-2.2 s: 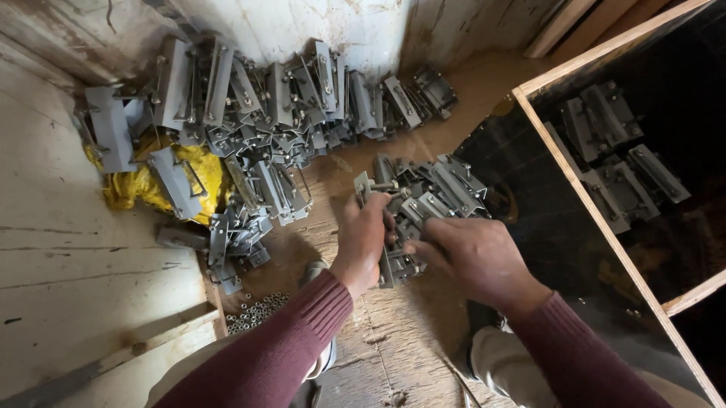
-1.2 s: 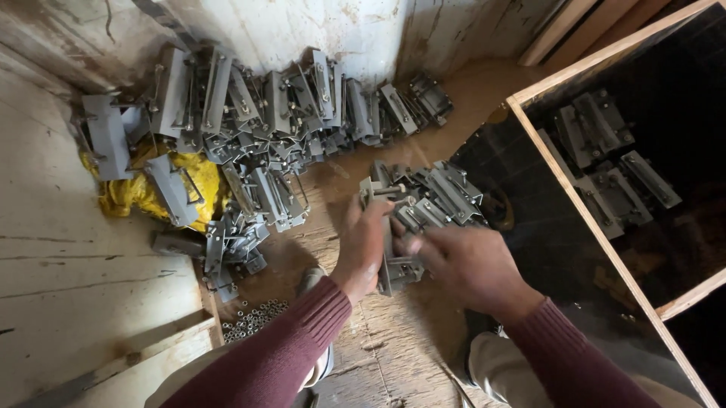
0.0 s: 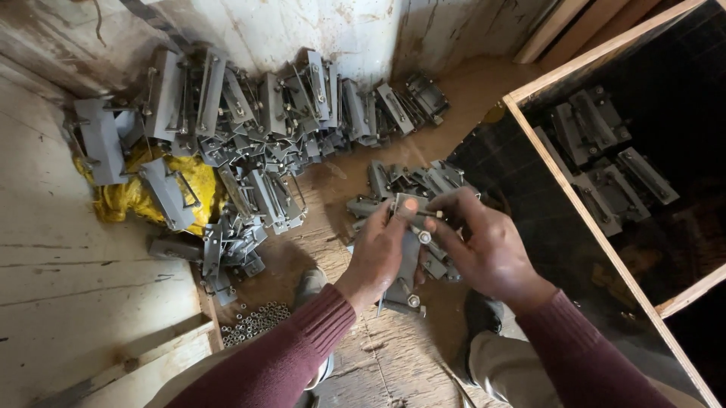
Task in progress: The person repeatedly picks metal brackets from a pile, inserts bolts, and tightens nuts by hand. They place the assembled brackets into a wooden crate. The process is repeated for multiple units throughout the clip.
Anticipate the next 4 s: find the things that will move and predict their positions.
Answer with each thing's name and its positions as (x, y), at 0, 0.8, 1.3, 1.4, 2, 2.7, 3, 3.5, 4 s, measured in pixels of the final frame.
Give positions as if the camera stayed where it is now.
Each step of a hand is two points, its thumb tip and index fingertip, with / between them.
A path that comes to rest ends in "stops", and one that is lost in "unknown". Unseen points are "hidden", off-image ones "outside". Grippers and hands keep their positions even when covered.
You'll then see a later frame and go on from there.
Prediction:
grey metal bracket with bolts and nuts: (404, 254) (409, 258) (401, 248) (393, 241) (376, 230) (374, 229) (373, 226) (387, 230) (445, 232)
left hand: (409, 198)/(425, 221) (412, 202)/(426, 226) (400, 194)/(413, 208) (381, 184)/(401, 199) (347, 178)/(371, 199) (344, 177)/(369, 197) (341, 173)/(368, 198) (362, 177)/(392, 195) (411, 190)/(419, 179)
right hand: (422, 223)/(430, 213) (438, 210)/(442, 243) (443, 219)/(435, 244) (436, 249)/(426, 248) (404, 280)/(414, 262) (409, 275)/(425, 275) (405, 272)/(408, 250) (433, 210)/(404, 232) (452, 203)/(419, 211)

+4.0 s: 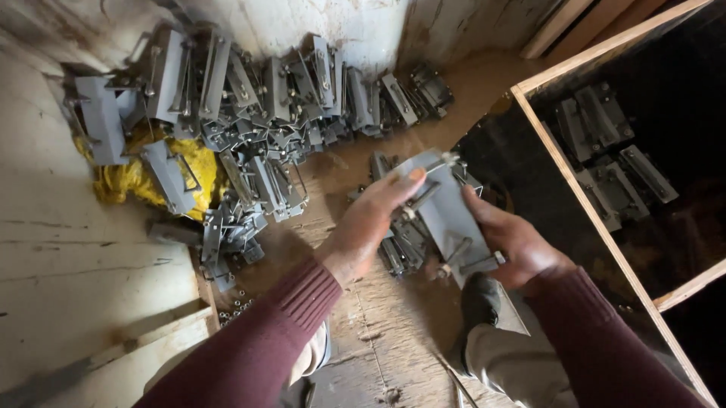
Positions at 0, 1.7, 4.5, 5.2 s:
grey metal bracket with bolts and nuts: (448, 218) (395, 203) hidden hidden
grey metal bracket with U-bolt: (169, 177) (169, 177) (340, 162) (435, 218)
left hand: (417, 174)/(424, 165) (424, 218)/(430, 239) (289, 164)/(278, 166) (412, 204)/(414, 197)
right hand: (457, 188)/(423, 197) (338, 228)/(365, 194) (281, 194)/(302, 159) (444, 214)/(448, 196)

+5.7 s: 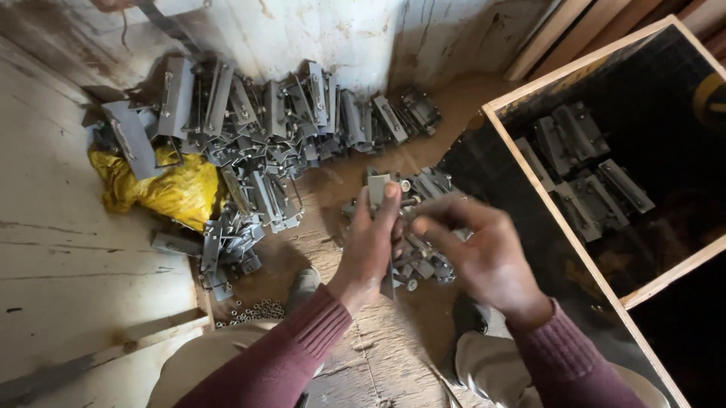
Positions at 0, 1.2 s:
grey metal bracket with U-bolt: (386, 230) (406, 229)
left hand: (398, 181)/(401, 191) (412, 256)/(405, 200)
right hand: (407, 229)/(403, 213) (439, 205)/(432, 230)

